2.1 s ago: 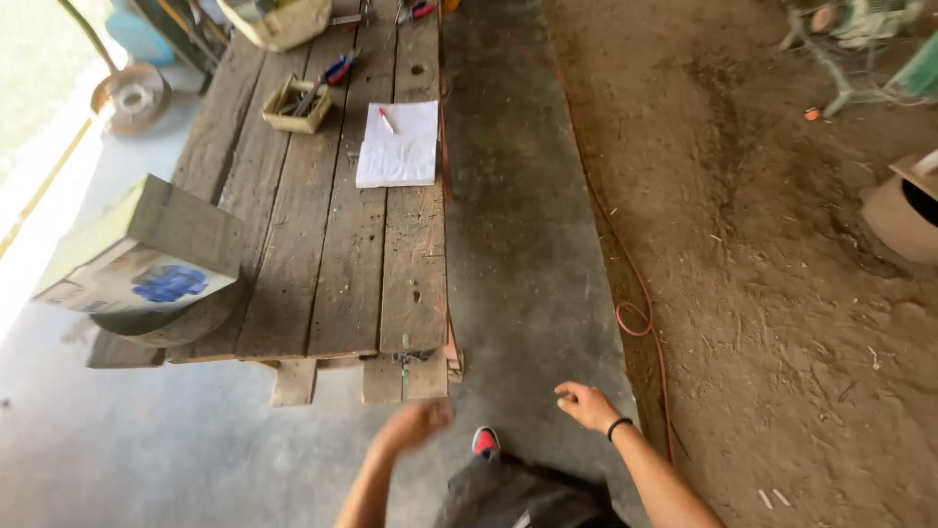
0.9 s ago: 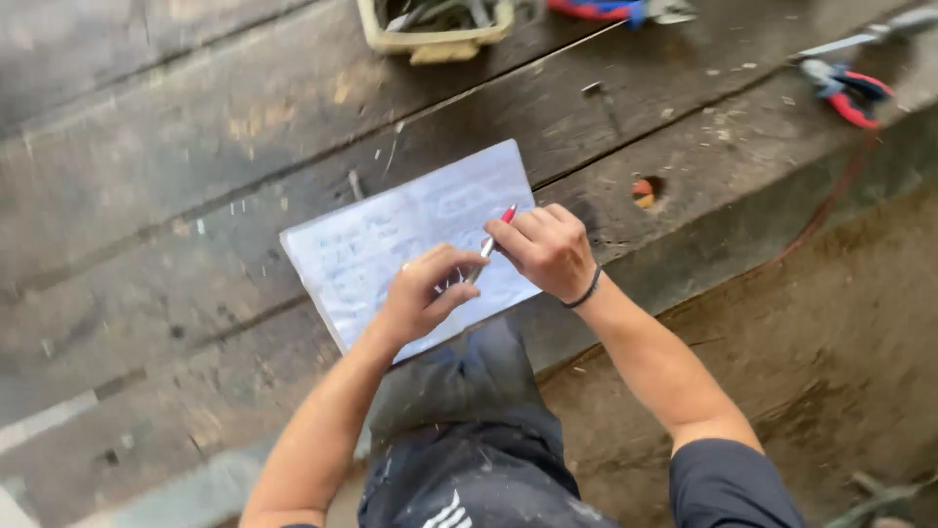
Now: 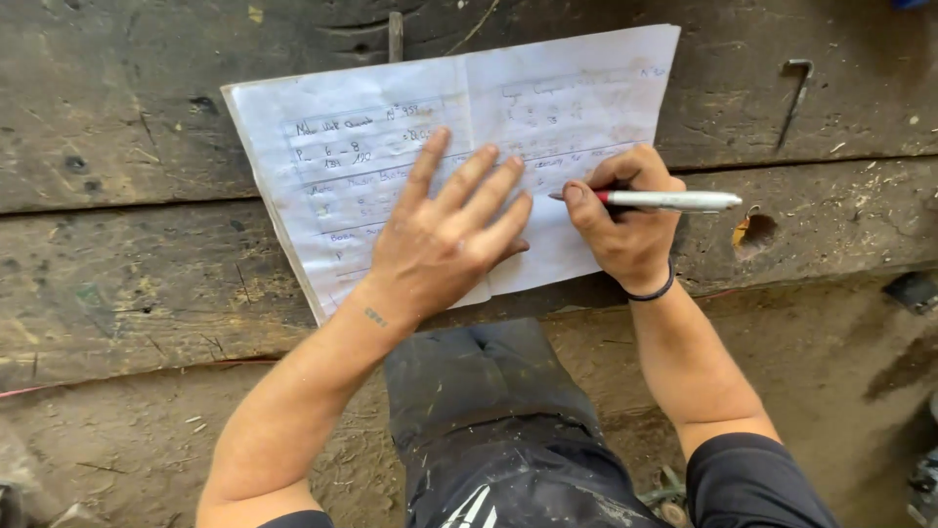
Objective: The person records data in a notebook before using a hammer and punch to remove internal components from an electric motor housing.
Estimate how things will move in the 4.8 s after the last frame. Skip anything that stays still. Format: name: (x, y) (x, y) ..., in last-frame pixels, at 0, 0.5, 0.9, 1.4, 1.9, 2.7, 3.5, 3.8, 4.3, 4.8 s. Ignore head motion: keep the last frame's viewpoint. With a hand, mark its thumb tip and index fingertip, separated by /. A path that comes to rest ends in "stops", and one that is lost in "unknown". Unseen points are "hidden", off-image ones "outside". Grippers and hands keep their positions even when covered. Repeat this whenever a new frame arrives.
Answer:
white and red pen: (648, 199) (615, 208) (623, 211) (631, 207) (633, 208) (663, 213) (682, 206) (685, 206) (696, 207) (699, 204)
left hand: (543, 225)/(522, 200) (511, 214)/(527, 204) (506, 212)/(524, 204) (508, 209)/(526, 201) (514, 210)/(528, 202) (515, 213)/(532, 201) (522, 210)/(529, 201) (523, 211)/(527, 200) stops
right hand: (572, 178)/(594, 187) (562, 185)/(591, 193) (571, 184)/(597, 193) (573, 181)/(602, 195) (571, 186)/(600, 195) (602, 185)/(629, 193) (616, 173)/(646, 189) (622, 172)/(651, 191) (633, 168)/(661, 189) (632, 165)/(661, 185)

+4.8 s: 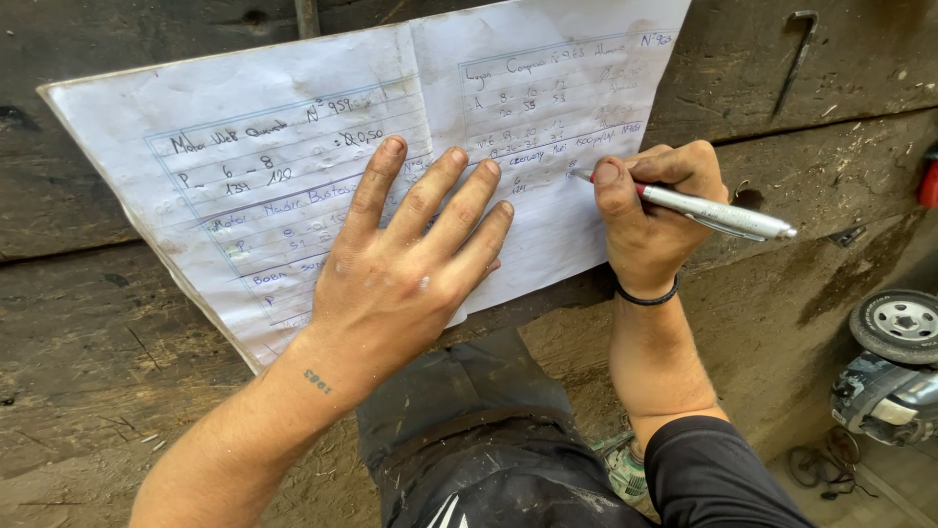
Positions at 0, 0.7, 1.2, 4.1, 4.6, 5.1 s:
white and red pen: (689, 205) (655, 49) (655, 49) hidden hidden hidden
left hand: (497, 231)/(500, 215) (331, 393)/(323, 361) (14, 507)/(28, 481) unknown
right hand: (609, 160)/(641, 180) (589, 232)/(570, 182) outside outside outside outside

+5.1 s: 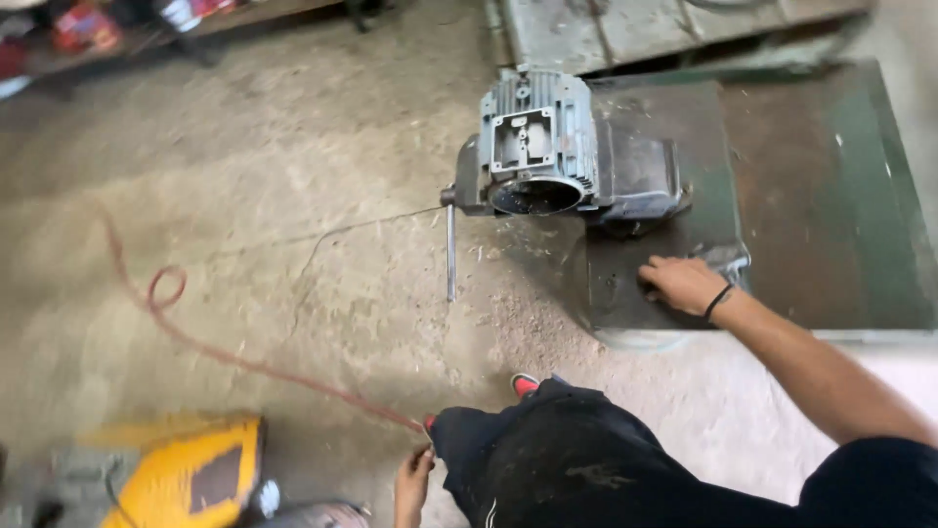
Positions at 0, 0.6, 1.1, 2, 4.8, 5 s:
small sledgehammer with black handle: (728, 265) (728, 265) (662, 301) (535, 368) (493, 282) (505, 327)
thin steel punch: (651, 282) (438, 359) (465, 305) (517, 235) (505, 212) (505, 215)
left hand: (430, 450)/(431, 442) (436, 361)/(466, 348) (498, 339)/(495, 328) (536, 284)/(516, 262) (520, 251)/(542, 249) (523, 248)/(545, 240)
right hand: (650, 298)/(650, 282) (438, 369)/(436, 362) (660, 323)/(695, 314) (496, 370)/(487, 382) (475, 273)/(478, 283) (486, 297)/(480, 300)

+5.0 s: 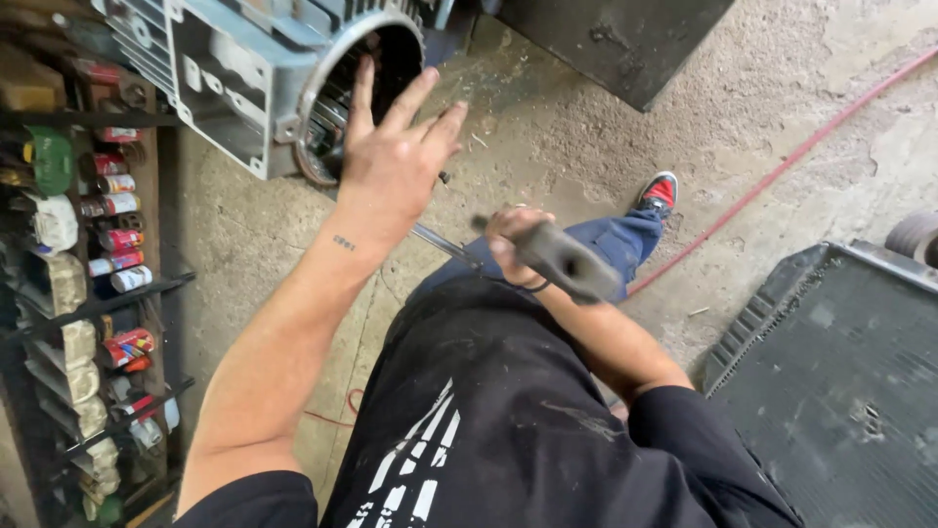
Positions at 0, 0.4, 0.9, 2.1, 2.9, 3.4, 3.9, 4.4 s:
small sledgehammer with black handle: (545, 254) (550, 232) (574, 261) (512, 215) (543, 219) (576, 226) (612, 242) (602, 241)
thin steel punch: (393, 151) (389, 132) (382, 148) (410, 132) (398, 122) (405, 157) (434, 129) (448, 115)
left hand: (458, 148)/(464, 108) (402, 144)/(453, 80) (462, 175)/(480, 149) (480, 148)/(492, 125) (418, 136)/(459, 118) (488, 172)/(515, 148) (512, 164)/(513, 147) (526, 124)/(529, 107)
right hand: (497, 236)/(498, 240) (488, 213)/(503, 232) (514, 236)/(529, 250) (501, 210)/(520, 231) (522, 188)/(520, 199) (528, 220)/(535, 243) (562, 250)/(577, 257) (556, 246)/(569, 255)

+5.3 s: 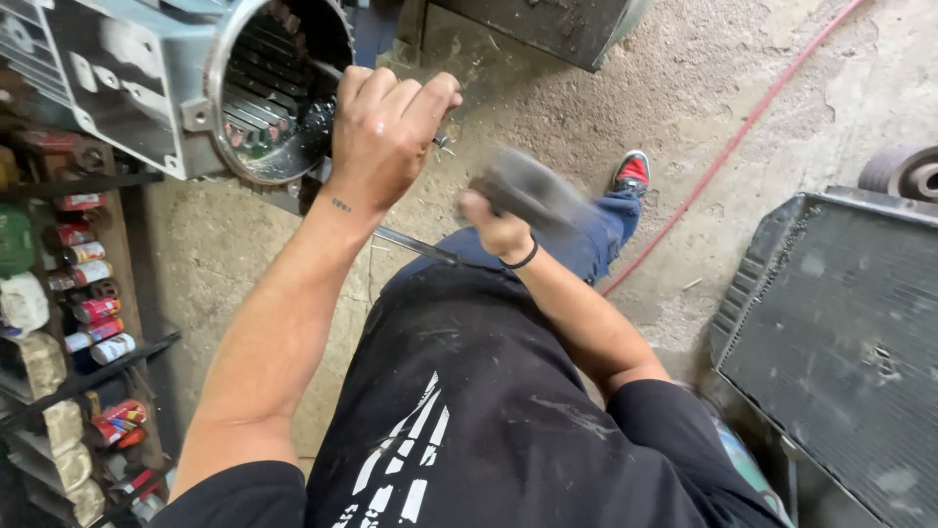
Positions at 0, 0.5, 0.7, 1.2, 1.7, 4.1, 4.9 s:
small sledgehammer with black handle: (525, 191) (485, 148) (626, 229) (497, 162) (515, 157) (491, 132) (552, 172)
thin steel punch: (381, 104) (373, 85) (372, 90) (359, 93) (331, 70) (328, 75) (357, 81)
left hand: (458, 87)/(446, 91) (439, 68)/(439, 76) (440, 69)/(442, 75) (409, 59)/(420, 61) (358, 97)/(396, 65) (361, 55)/(378, 42) (402, 62)/(428, 74)
right hand: (493, 195)/(503, 200) (454, 181)/(461, 173) (524, 199)/(534, 209) (445, 176)/(460, 188) (451, 161)/(475, 182) (449, 158)/(460, 164) (497, 195)/(518, 205)

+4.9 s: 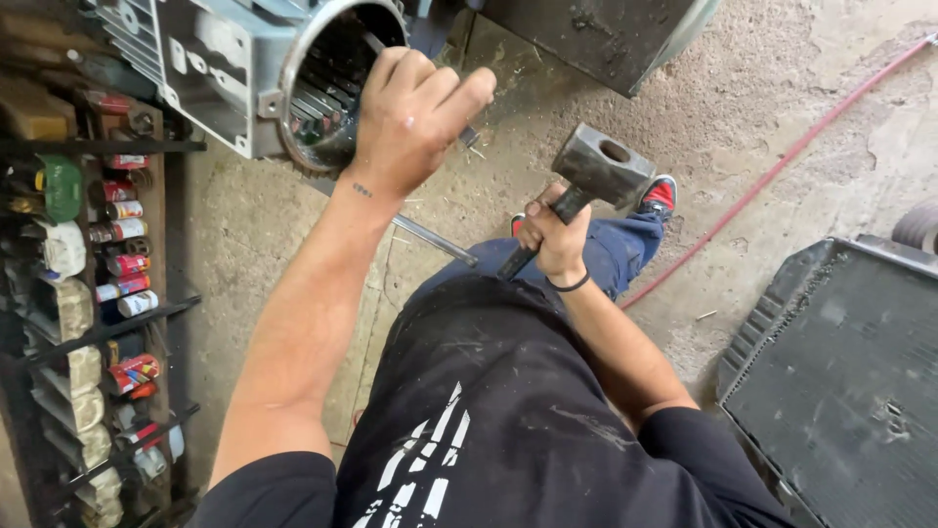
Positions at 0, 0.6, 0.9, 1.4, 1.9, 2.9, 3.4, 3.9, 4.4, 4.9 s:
small sledgehammer with black handle: (583, 188) (591, 183) (654, 197) (614, 182) (572, 168) (664, 225) (638, 218) (620, 190) (624, 188) (643, 193)
thin steel punch: (416, 85) (429, 80) (433, 74) (409, 73) (415, 84) (430, 81) (411, 82) (401, 91) (413, 80) (410, 76)
left hand: (459, 72)/(482, 85) (498, 72)/(488, 71) (496, 51)/(494, 54) (428, 63)/(463, 28) (451, 62)/(486, 52) (494, 65)/(502, 52) (461, 68)/(466, 36) (453, 98)/(469, 105) (438, 83)/(465, 94) (445, 72)/(468, 64)
right hand: (527, 203)/(546, 216) (541, 200)/(556, 211) (581, 194)/(590, 207) (530, 175)/(539, 185) (507, 175)/(522, 188) (573, 205)/(581, 215) (559, 196)/(559, 205) (552, 193)/(566, 211) (556, 194)/(571, 210) (569, 199)/(581, 214)

